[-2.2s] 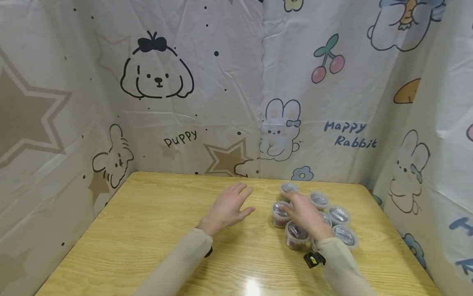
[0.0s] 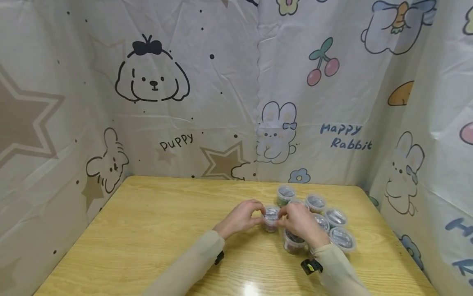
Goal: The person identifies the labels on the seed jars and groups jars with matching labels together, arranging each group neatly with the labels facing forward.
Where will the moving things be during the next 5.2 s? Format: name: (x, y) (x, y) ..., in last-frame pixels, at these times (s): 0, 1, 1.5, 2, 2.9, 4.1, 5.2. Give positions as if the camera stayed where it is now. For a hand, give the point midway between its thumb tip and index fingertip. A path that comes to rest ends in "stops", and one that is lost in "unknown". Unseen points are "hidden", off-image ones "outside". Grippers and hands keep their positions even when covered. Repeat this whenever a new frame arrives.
clear seed jar with purple label: (271, 218) (258, 220) (246, 210) (238, 204) stops
left hand: (264, 217) (253, 224) (240, 212) (233, 205) (232, 201) (236, 197) (232, 196)
right hand: (274, 220) (263, 224) (250, 211) (242, 206) (244, 196) (246, 196) (246, 192)

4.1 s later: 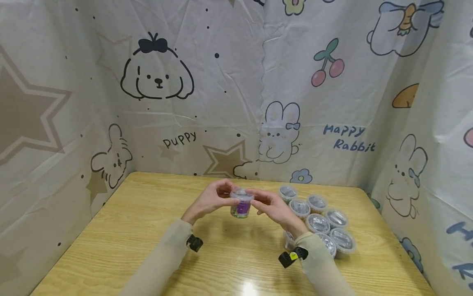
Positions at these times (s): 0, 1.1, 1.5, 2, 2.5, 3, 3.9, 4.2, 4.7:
clear seed jar with purple label: (240, 204) (242, 202) (239, 204) (236, 202) (226, 199) (213, 194) (192, 190) (187, 189) (186, 187)
left hand: (237, 196) (234, 194) (233, 195) (232, 196) (224, 194) (210, 192) (188, 191) (184, 189) (183, 188)
right hand: (248, 195) (248, 191) (248, 195) (243, 195) (232, 193) (218, 190) (197, 188) stops

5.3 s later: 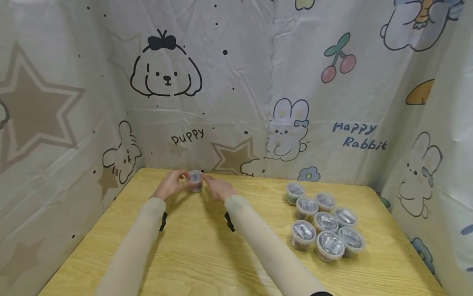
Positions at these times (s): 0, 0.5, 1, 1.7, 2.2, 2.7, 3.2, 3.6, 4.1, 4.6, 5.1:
clear seed jar with purple label: (303, 235) (303, 235) (303, 235) (303, 235) (303, 235) (305, 234) (306, 234) (299, 228) (291, 223) (283, 215) (275, 203)
left hand: (192, 181) (204, 178) (227, 185) (251, 202) (271, 214) (289, 224) (296, 232) (292, 232) (285, 227) (277, 218) (269, 205)
right hand: (209, 181) (222, 188) (236, 192) (264, 197) (290, 209) (304, 226) (304, 233) (302, 233) (294, 228) (287, 219) (279, 202)

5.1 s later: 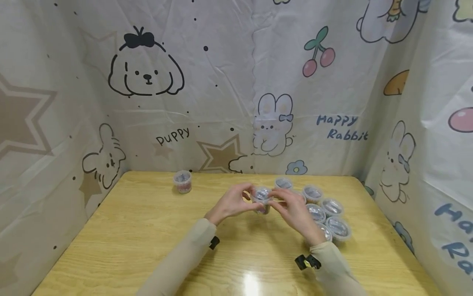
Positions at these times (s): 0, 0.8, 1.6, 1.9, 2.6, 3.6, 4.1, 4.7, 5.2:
clear seed jar with purple label: (262, 200) (252, 193) (247, 189) (247, 189) (247, 188) (244, 185) (243, 187) (239, 188) (240, 191)
left hand: (258, 201) (249, 192) (243, 185) (242, 188) (243, 182) (242, 178) (240, 179) (237, 183) (236, 183)
right hand: (267, 198) (257, 190) (252, 185) (252, 188) (250, 183) (248, 180) (249, 181) (243, 183) (244, 185)

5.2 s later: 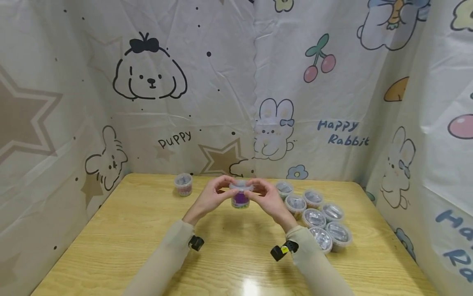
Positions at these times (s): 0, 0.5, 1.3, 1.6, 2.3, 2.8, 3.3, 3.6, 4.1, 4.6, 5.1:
clear seed jar with purple label: (240, 194) (238, 190) (237, 195) (235, 192) (235, 192) (227, 186) (220, 183) (218, 185) (214, 182) (211, 185) (208, 184)
left hand: (237, 186) (236, 183) (235, 186) (234, 185) (231, 187) (222, 183) (217, 183) (214, 186) (211, 184) (208, 185) (206, 186)
right hand: (245, 188) (243, 183) (243, 187) (241, 185) (240, 187) (231, 182) (224, 184) (220, 185) (218, 183) (214, 184) (213, 184)

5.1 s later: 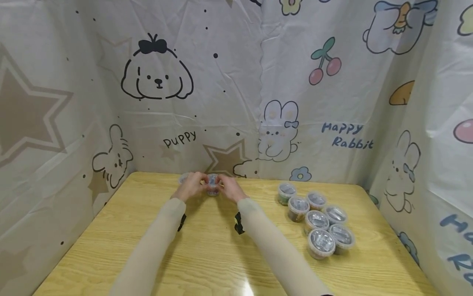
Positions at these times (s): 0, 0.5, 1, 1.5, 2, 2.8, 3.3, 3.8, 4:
clear seed jar with green label: (287, 194) (287, 194) (287, 194) (287, 194) (287, 194) (287, 194) (286, 193) (277, 194) (272, 195)
left hand: (210, 186) (210, 185) (212, 180) (228, 181) (244, 187) (271, 191) (279, 193) (272, 196) (267, 196)
right hand: (216, 184) (217, 183) (223, 181) (235, 190) (261, 186) (290, 183) (293, 187) (283, 190) (277, 191)

